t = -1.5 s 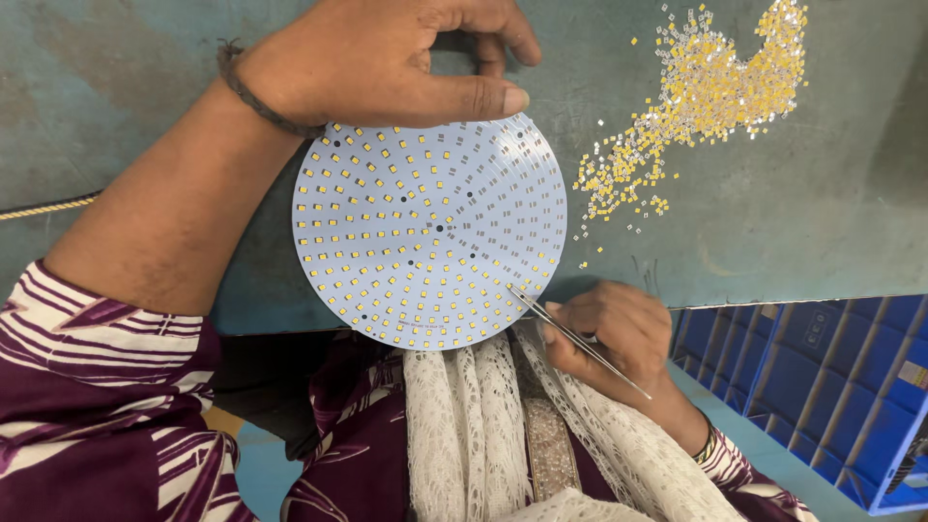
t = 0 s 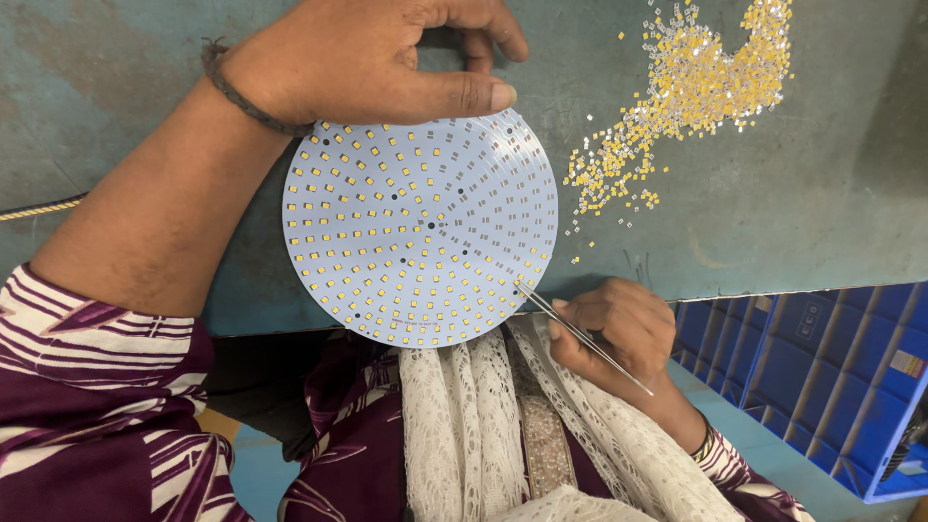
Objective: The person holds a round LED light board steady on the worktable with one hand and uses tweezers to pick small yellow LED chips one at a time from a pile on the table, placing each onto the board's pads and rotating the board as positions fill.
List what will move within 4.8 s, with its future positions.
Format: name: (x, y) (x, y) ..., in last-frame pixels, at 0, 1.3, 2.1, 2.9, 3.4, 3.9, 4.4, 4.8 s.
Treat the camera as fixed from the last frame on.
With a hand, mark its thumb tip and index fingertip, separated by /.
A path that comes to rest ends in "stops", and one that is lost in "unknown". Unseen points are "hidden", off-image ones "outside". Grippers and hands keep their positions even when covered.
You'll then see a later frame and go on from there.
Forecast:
metal tweezers: (584, 338) (608, 328) (640, 297) (665, 299) (659, 301) (628, 308) (608, 292) (676, 269)
right hand: (551, 313)/(577, 319) (575, 309)/(598, 308) (601, 286)/(618, 282) (623, 274)/(648, 274) (627, 277)/(653, 277) (589, 290)/(609, 288) (567, 289)/(585, 275) (641, 245)/(661, 244)

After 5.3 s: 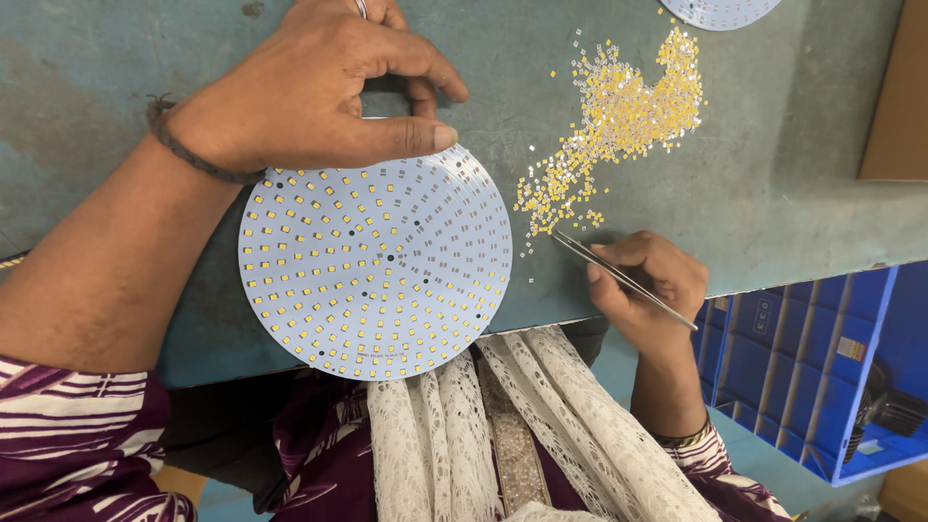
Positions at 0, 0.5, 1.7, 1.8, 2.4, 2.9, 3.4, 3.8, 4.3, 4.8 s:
metal tweezers: (625, 278) (625, 280) (587, 275) (584, 275) (619, 316) (609, 279) (614, 280) (611, 278) (555, 319) (546, 325)
left hand: (443, 153)/(449, 96) (450, 146)/(455, 93) (464, 140)/(464, 87) (462, 141)/(462, 88) (453, 147)/(456, 96) (446, 159)/(453, 109) (447, 165)/(453, 109) (448, 161)/(454, 106) (457, 143)/(460, 93) (460, 144)/(462, 93)
right hand: (587, 261)/(609, 260) (585, 261)/(602, 256) (543, 274)/(559, 262) (542, 276)/(556, 266) (587, 302)/(602, 297) (576, 260)/(595, 259) (582, 256)/(598, 259) (580, 257)/(596, 257) (518, 305)/(534, 302) (508, 317)/(522, 305)

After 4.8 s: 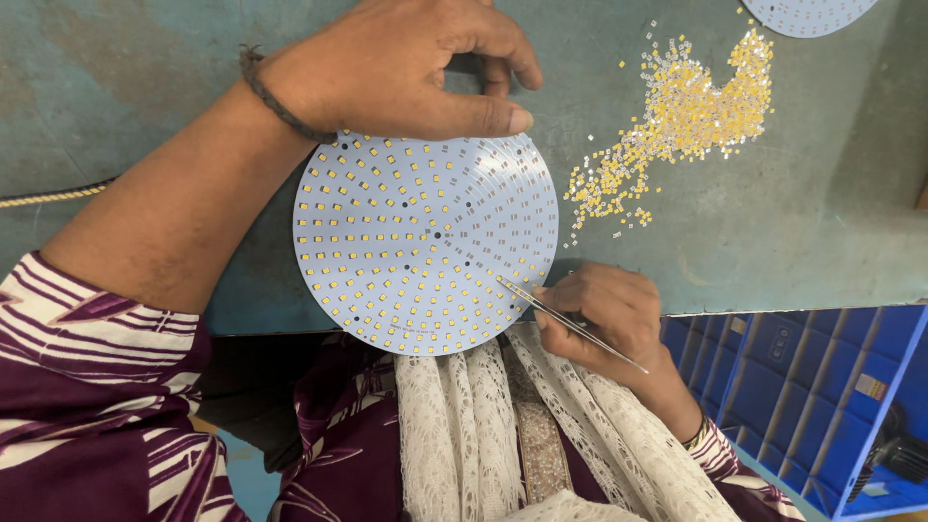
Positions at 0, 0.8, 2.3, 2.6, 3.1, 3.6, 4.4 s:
metal tweezers: (573, 325) (657, 294) (550, 319) (677, 260) (642, 283) (643, 287) (647, 280)
left hand: (513, 132)/(518, 82) (486, 156)/(500, 102) (515, 132)/(521, 85) (497, 147)/(509, 99) (499, 160)/(504, 106) stops
right hand: (535, 313)/(551, 302) (631, 266)/(645, 269) (518, 303)/(535, 295) (647, 223)/(656, 225) (607, 255)/(623, 257) (606, 259)/(626, 265) (615, 253)/(628, 255)

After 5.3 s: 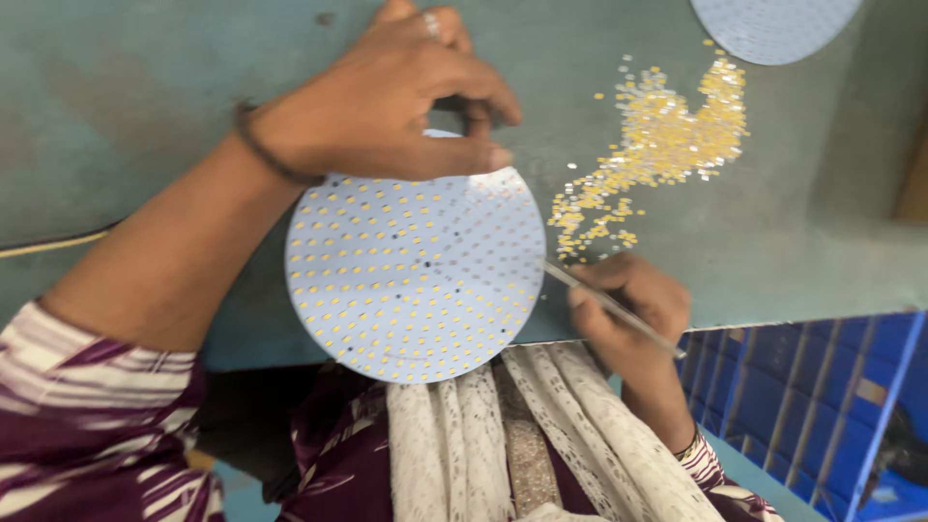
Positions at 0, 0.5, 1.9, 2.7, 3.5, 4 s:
round white LED board with yellow chips: (416, 258) (404, 260) (433, 251) (412, 258) (437, 250) (441, 244)
metal tweezers: (613, 307) (637, 302) (552, 316) (648, 296) (524, 309) (587, 307)
left hand: (492, 171)/(501, 124) (485, 178)/(490, 128) (513, 155)/(514, 113) (490, 175)/(498, 128) (511, 154)/(511, 116) (516, 150)/(515, 116)
right hand: (571, 285)/(588, 285) (602, 280)/(620, 278) (518, 303)/(533, 296) (617, 267)/(631, 264) (489, 296)/(506, 291) (543, 287)/(561, 276)

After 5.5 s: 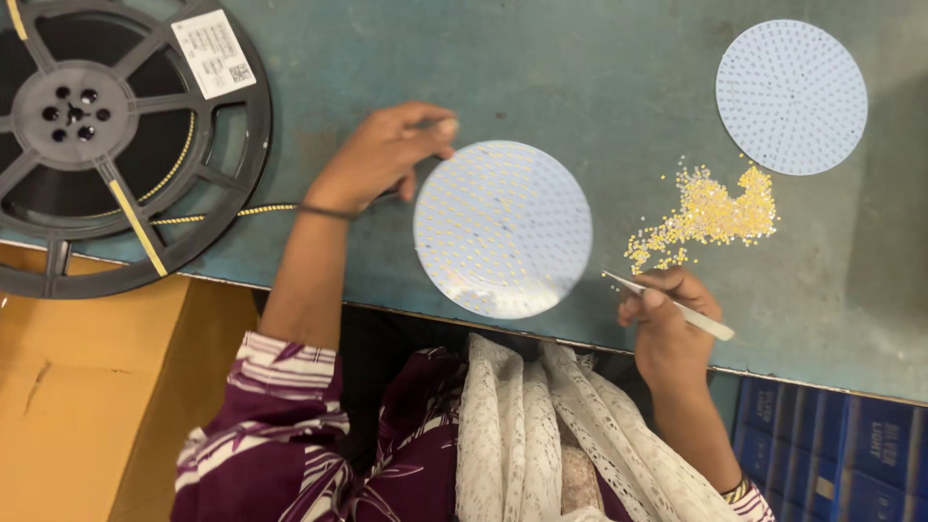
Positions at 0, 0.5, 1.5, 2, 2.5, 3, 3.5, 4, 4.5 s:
round white LED board with yellow chips: (503, 229) (524, 254) (503, 272) (489, 275) (490, 283) (490, 286) (491, 286) hidden hidden
metal tweezers: (670, 304) (599, 293) (685, 382) (668, 421) (649, 396) (665, 399) (664, 399) (641, 426) (649, 411)
left hand: (451, 128)/(454, 122) (549, 126)/(540, 121) (531, 174)/(524, 148) (516, 178)/(510, 154) (524, 196)/(516, 167) (527, 205)/(521, 171) (525, 207)/(521, 172) unknown
right hand: (647, 292)/(640, 289) (574, 272)/(582, 267) (658, 355)/(675, 357) (635, 387)/(651, 389) (620, 370)/(642, 372) (635, 369)/(654, 376) (635, 370)/(653, 379) (608, 397)/(629, 407) (608, 386)/(630, 390)

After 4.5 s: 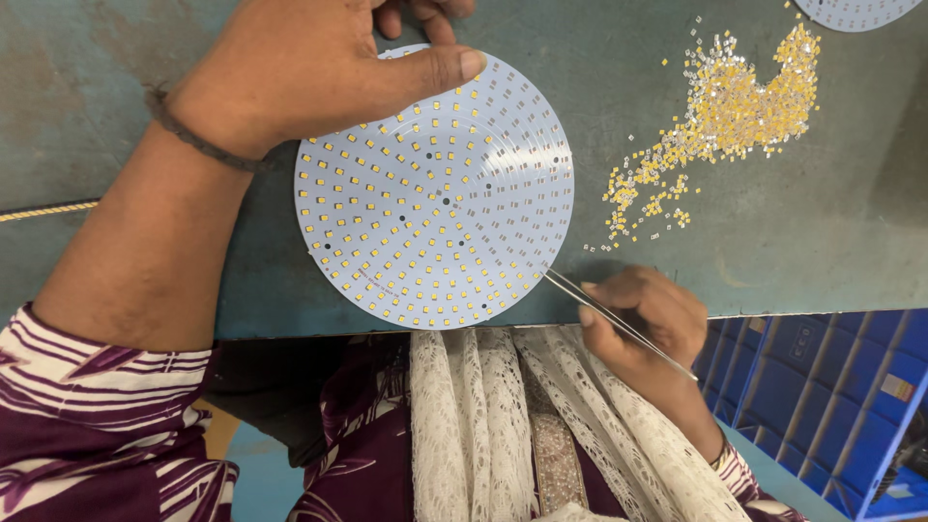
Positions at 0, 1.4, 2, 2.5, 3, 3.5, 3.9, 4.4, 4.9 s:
metal tweezers: (621, 323) (648, 292) (653, 296) (563, 318) (606, 317) (657, 299) (661, 303) (552, 302) (667, 299)
right hand: (576, 299)/(599, 301) (616, 266)/(640, 268) (614, 270)/(632, 273) (528, 296)/(552, 295) (575, 287)/(594, 287) (632, 270)/(650, 276) (627, 270)/(647, 280) (515, 277)/(537, 278) (631, 267)/(649, 271)

